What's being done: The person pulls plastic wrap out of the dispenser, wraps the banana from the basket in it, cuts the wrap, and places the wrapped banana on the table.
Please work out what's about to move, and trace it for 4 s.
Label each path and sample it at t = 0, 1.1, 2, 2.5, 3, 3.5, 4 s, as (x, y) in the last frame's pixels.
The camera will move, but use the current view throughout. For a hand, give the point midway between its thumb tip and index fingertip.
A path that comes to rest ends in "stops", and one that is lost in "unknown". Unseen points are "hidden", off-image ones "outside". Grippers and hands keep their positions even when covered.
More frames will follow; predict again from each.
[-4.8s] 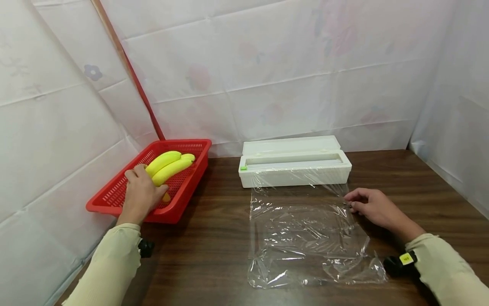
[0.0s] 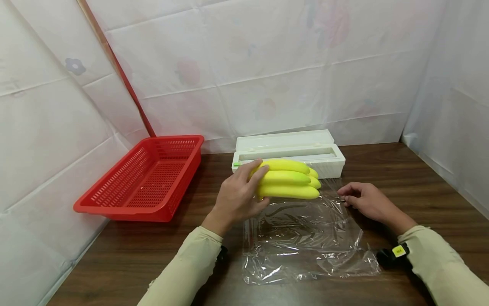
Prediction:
bunch of yellow bananas: (283, 178) (293, 200) (297, 204) (299, 201) (300, 205) stops
left hand: (262, 182) (271, 196) (276, 202) (278, 199) (281, 202) stops

